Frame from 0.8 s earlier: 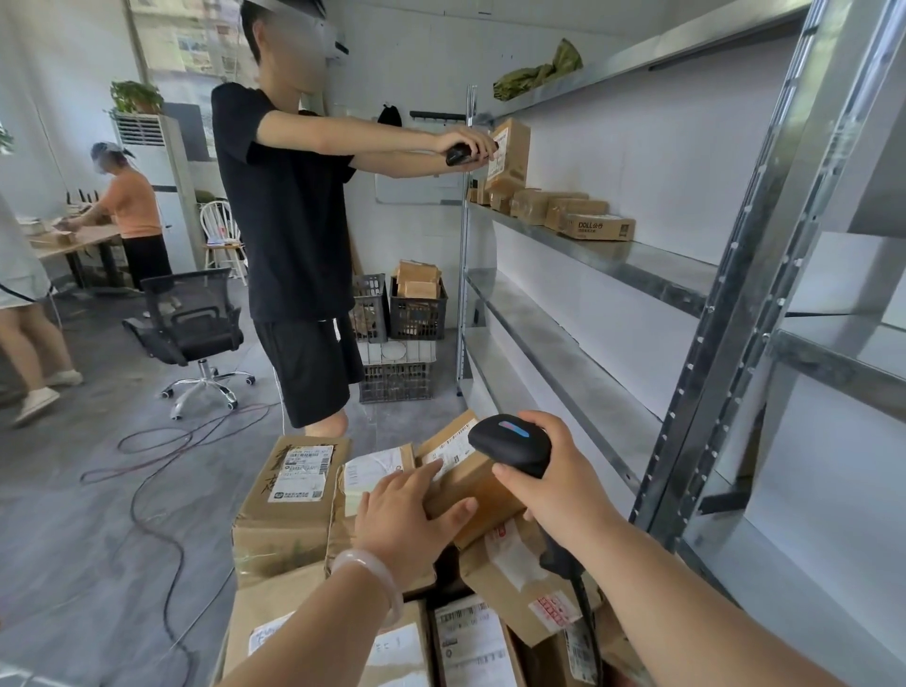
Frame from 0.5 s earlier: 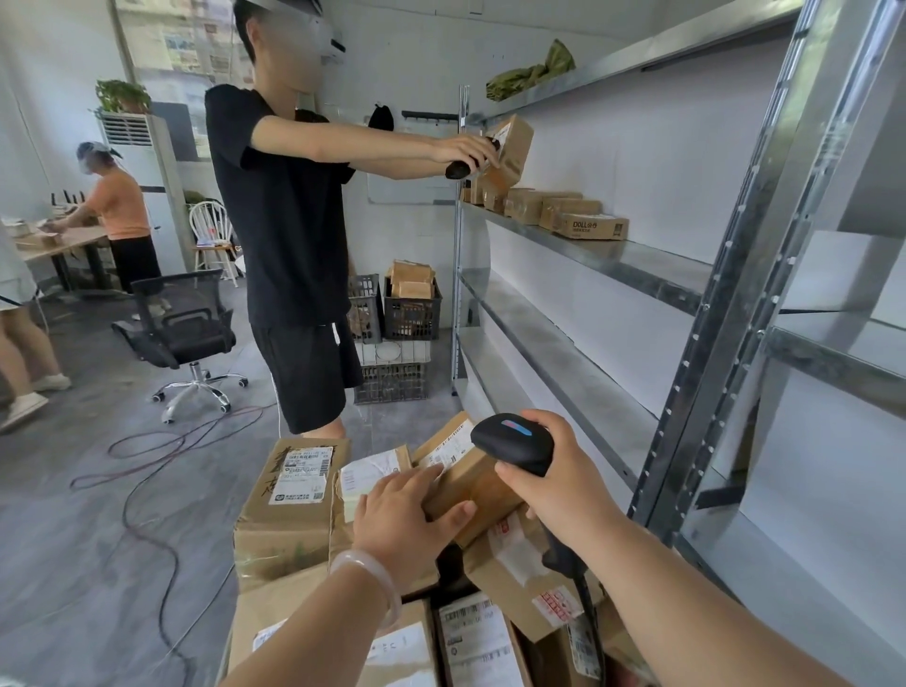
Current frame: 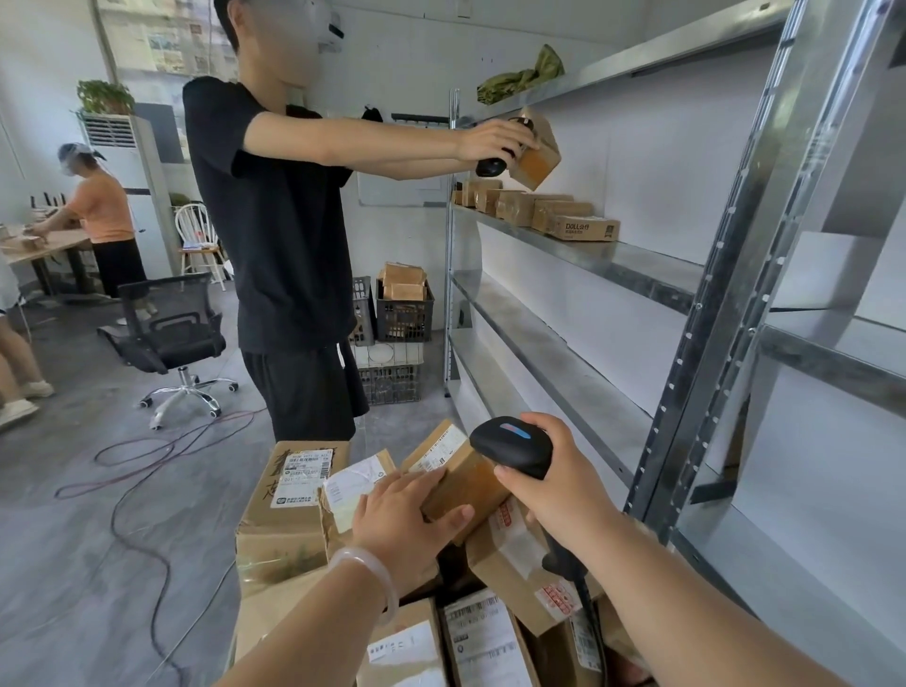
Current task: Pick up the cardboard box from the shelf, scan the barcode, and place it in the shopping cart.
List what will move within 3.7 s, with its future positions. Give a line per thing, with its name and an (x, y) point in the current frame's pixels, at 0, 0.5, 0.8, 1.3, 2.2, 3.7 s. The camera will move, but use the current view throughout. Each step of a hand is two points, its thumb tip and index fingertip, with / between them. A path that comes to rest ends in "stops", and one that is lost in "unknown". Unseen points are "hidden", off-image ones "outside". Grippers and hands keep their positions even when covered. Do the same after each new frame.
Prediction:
black handheld barcode scanner: (515, 449) (511, 453) (516, 460) (523, 477) outside hidden
left hand: (467, 498)/(440, 459) (463, 500)/(439, 454) (461, 505)/(438, 460) (470, 507)/(441, 437) (639, 673)/(605, 540) outside
right hand: (497, 470)/(519, 416) (492, 474)/(513, 419) (497, 480)/(519, 425) (502, 496)/(529, 436) outside/(754, 638) unknown

